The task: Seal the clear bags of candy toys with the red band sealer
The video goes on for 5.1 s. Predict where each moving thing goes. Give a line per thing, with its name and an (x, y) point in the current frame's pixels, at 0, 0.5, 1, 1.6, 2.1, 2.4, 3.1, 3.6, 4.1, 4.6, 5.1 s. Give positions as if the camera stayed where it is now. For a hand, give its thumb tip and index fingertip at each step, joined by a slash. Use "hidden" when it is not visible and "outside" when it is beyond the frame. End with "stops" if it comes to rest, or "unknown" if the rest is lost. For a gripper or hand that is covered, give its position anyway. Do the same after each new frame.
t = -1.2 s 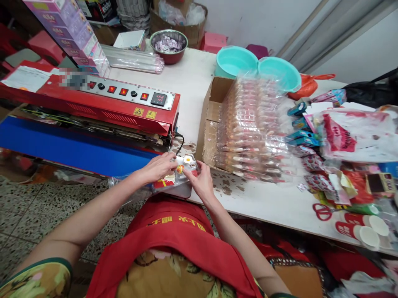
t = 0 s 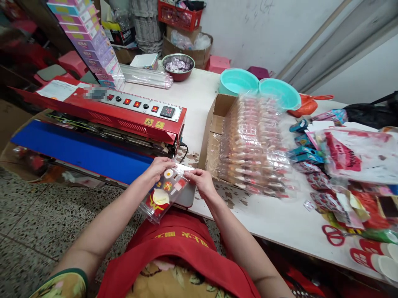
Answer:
clear bag of candy toys: (164, 193) (154, 175) (140, 158) (100, 145) (44, 126) (44, 126) hidden hidden hidden hidden hidden
clear bag of candy toys: hidden hidden hidden (259, 178) (224, 167) (199, 170) (179, 185) (173, 184) (167, 185) (169, 183) (171, 182)
left hand: (178, 163)/(175, 163) (165, 156)/(161, 156) (140, 148)/(129, 144) (247, 183)/(243, 177) (216, 141)/(211, 137) (196, 169)/(191, 162) (161, 186)/(163, 177) (132, 178)/(129, 178) (173, 193)/(169, 178) (172, 187)/(172, 177) (174, 185)/(174, 172)
right hand: (184, 172)/(186, 174) (177, 154)/(183, 152) (215, 180)/(218, 173) (270, 196)/(271, 193) (240, 136)/(240, 138) (227, 141)/(228, 149) (201, 171)/(206, 176) (204, 176)/(209, 183) (187, 178)/(186, 176) (199, 171)/(197, 172) (203, 179)/(203, 175)

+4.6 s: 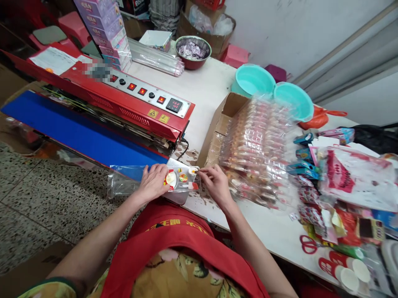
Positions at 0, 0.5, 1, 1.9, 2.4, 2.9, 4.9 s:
left hand: (168, 184)/(169, 174) (170, 183)/(172, 170) (176, 176)/(177, 178) (178, 156)/(174, 155) (167, 152)/(163, 149) unknown
right hand: (198, 173)/(196, 173) (200, 181)/(201, 176) (192, 185)/(197, 173) (185, 167)/(187, 169) (179, 152)/(185, 151) (244, 166)/(247, 162) (251, 170)/(256, 165)

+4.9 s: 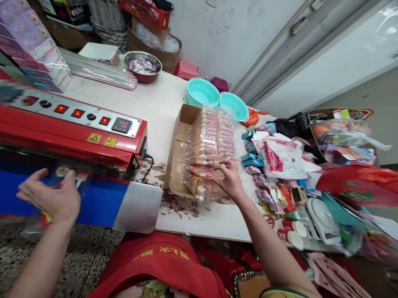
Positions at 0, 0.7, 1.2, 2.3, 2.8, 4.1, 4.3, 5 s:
clear bag of candy toys: (57, 197) outside outside hidden hidden hidden hidden hidden
clear bag of candy toys: hidden (200, 199) (128, 226) (122, 211) (115, 213) (106, 218) (103, 218) (110, 218)
left hand: (80, 172)/(59, 168) (191, 185)/(189, 163) (145, 201)/(148, 185) (60, 213)/(52, 209) (132, 223)/(129, 202) (126, 212)/(129, 200) stops
right hand: (209, 176)/(212, 170) (217, 162)/(217, 162) (163, 195)/(158, 192) (159, 197)/(165, 205) (151, 214)/(147, 209) (137, 203)/(139, 201) (135, 202)/(135, 200) (162, 200)/(161, 200)

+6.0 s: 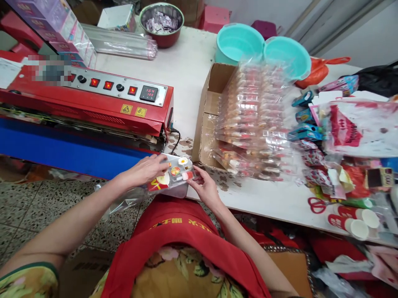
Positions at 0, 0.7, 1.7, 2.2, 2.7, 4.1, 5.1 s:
clear bag of candy toys: (160, 178) (159, 188) (143, 172) (104, 157) hidden hidden hidden
clear bag of candy toys: hidden hidden hidden hidden (252, 153) (157, 179) (158, 183)
left hand: (165, 174)/(169, 172) (172, 157)/(169, 156) (143, 147)/(138, 145) (192, 162)/(199, 154) (237, 156)/(240, 150) (155, 177)/(154, 169) (140, 174)/(133, 171)
right hand: (189, 179)/(192, 166) (178, 168)/(180, 169) (163, 139)/(169, 139) (254, 184)/(258, 177) (259, 174)/(264, 162) (187, 153)/(187, 147) (178, 171)/(185, 163)

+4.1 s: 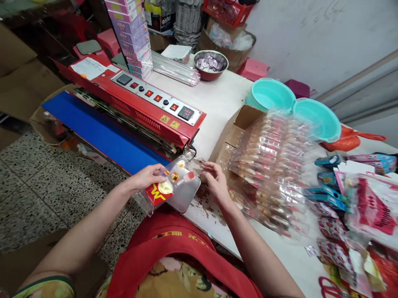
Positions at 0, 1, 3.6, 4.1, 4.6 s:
clear bag of candy toys: (168, 184) (166, 188) hidden hidden (165, 196)
left hand: (168, 181)/(168, 174) (155, 174)/(149, 169) unknown
right hand: (202, 171)/(203, 165) (188, 184)/(195, 179) unknown

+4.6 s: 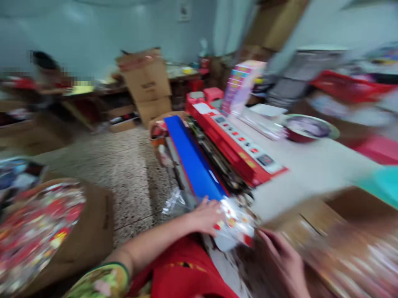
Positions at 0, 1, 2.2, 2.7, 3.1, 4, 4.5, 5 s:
clear bag of candy toys: (215, 217) (224, 212) (230, 220) (233, 216) (231, 204) (213, 155) stops
clear bag of candy toys: hidden hidden hidden hidden hidden outside (382, 295) (259, 230)
left hand: (219, 236)/(227, 216) (223, 221)/(234, 217) (252, 216)/(251, 218) (248, 199)/(241, 196) (239, 189)/(233, 185) outside (379, 266)/(372, 255) (274, 195)/(267, 200)
right hand: (261, 235)/(259, 234) (249, 235)/(256, 227) (243, 227)/(244, 226) (252, 212)/(252, 216) (253, 199)/(257, 203) outside outside (298, 219)/(301, 224)

